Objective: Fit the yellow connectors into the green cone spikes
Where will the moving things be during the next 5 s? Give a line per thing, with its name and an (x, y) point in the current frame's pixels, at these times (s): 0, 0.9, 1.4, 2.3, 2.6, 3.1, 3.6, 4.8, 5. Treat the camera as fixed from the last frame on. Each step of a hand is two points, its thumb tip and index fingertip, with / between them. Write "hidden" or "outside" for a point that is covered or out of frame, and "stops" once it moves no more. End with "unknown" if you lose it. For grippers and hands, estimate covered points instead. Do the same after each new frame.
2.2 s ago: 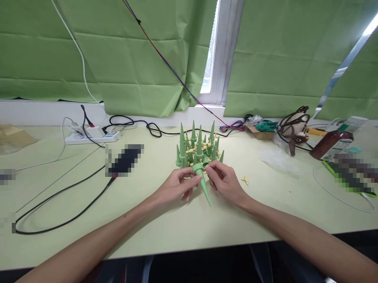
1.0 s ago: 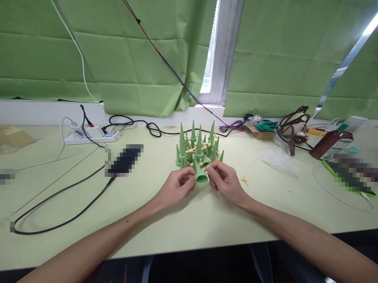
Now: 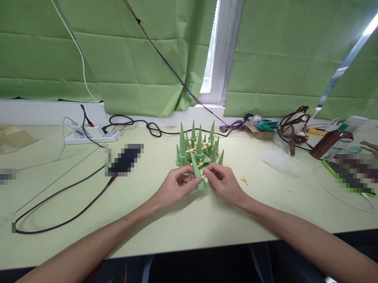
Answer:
left hand: (202, 179)/(195, 184) (194, 181)/(201, 176) (203, 181)/(199, 182) (198, 184)/(202, 180) (197, 185)/(203, 180) (203, 182)/(200, 183) (200, 184)/(199, 183) (202, 181)/(201, 183) (200, 184)/(202, 184)

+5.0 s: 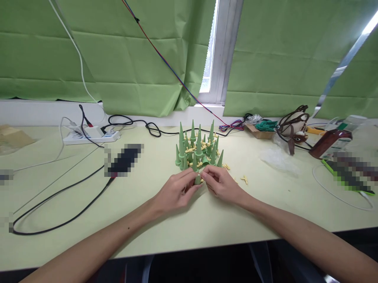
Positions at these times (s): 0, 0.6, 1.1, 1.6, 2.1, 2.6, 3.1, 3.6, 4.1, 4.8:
left hand: (199, 184)/(201, 183) (202, 181)/(198, 185) (200, 183)/(197, 185) (201, 181)/(196, 185) (199, 173)/(193, 183) (198, 170)/(192, 185) (199, 171)/(193, 187) (200, 173)/(194, 187) (200, 172)/(192, 186) (199, 169)/(192, 187)
right hand: (200, 173)/(206, 183) (201, 175)/(204, 184) (201, 175)/(205, 183) (201, 174)/(205, 183) (200, 175)/(203, 181) (196, 185)/(203, 186) (193, 189)/(203, 189) stops

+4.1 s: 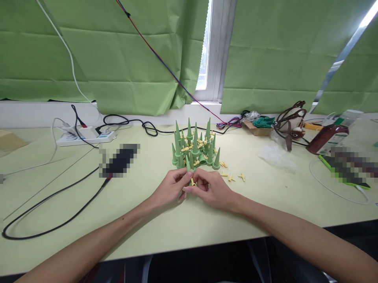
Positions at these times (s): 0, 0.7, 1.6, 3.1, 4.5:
yellow T-shaped connector: (193, 182) (192, 183) (196, 179) (198, 176) (196, 181)
left hand: (195, 171)/(188, 185) (194, 169)/(187, 187) (193, 170)/(183, 184) (192, 179)/(194, 179) (193, 170)/(190, 187)
right hand: (186, 189)/(200, 187) (187, 190)/(199, 189) (193, 185)/(199, 185) (199, 177)/(201, 180) (193, 185)/(205, 187)

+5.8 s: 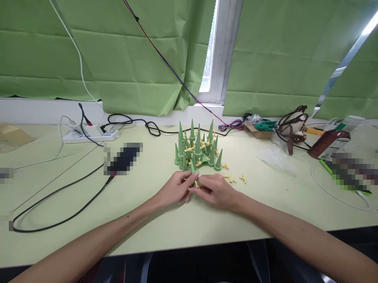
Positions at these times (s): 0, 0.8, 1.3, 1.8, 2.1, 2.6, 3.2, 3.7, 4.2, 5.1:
green cone spike: (194, 175) (194, 178) (194, 177) (190, 185) (190, 185) (190, 185) (190, 185) (191, 186) (191, 187) (191, 184)
yellow valve pin: (226, 177) (226, 177) (226, 177) (226, 177) (226, 177) (226, 177) (226, 177) (226, 178) (199, 177) (207, 170)
left hand: (200, 173)/(192, 190) (196, 170)/(190, 192) (200, 174)/(190, 190) (199, 175)/(184, 193) (198, 174)/(182, 193) (193, 168)/(180, 186) (189, 176)/(195, 170) (191, 175)/(196, 173) (195, 176)/(196, 182) (201, 183)/(196, 181)
right hand: (193, 190)/(207, 195) (192, 190)/(207, 195) (191, 195)/(209, 195) (202, 177)/(217, 185) (200, 180)/(212, 188) (207, 175)/(220, 182) (229, 167)/(232, 169) (237, 173)/(239, 178) (202, 180)/(204, 183) (209, 172)/(208, 175)

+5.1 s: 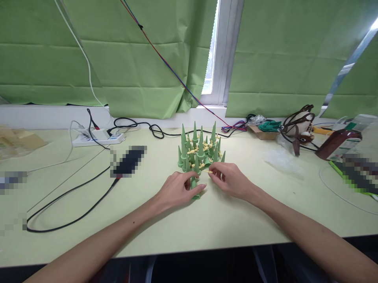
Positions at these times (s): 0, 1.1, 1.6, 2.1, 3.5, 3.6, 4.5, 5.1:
green cone spike: (194, 186) (197, 181) (199, 178) (198, 177) (192, 181) stops
yellow T-shaped connector: (202, 190) (203, 185) (204, 185) (204, 182) stops
yellow valve pin: (210, 172) (209, 168) (209, 169) (208, 170) (205, 177) (205, 177) (203, 178) (202, 179)
left hand: (205, 185)/(199, 184) (203, 187)/(203, 178) (201, 185)/(204, 176) (203, 184)/(203, 174) (202, 183)/(201, 180) (203, 183)/(201, 180) (199, 179)/(201, 181) (198, 179)/(200, 181)
right hand: (212, 174)/(211, 177) (212, 170)/(211, 171) (212, 172)/(210, 173) (211, 174)/(209, 174) (208, 178)/(206, 181) (208, 177)/(205, 180) (205, 178)/(202, 181) (204, 178)/(201, 181)

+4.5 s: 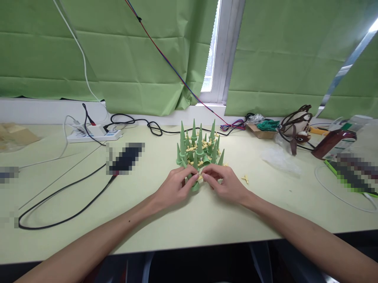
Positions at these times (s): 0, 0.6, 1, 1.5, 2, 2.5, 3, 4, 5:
right hand: (204, 175)/(200, 178) (203, 176)/(200, 178) (202, 175)/(208, 184) (201, 180)/(199, 181) (199, 179)/(201, 182) (200, 178)/(206, 188) (202, 178)/(200, 183) (201, 176)/(207, 186) (201, 180)/(199, 179)

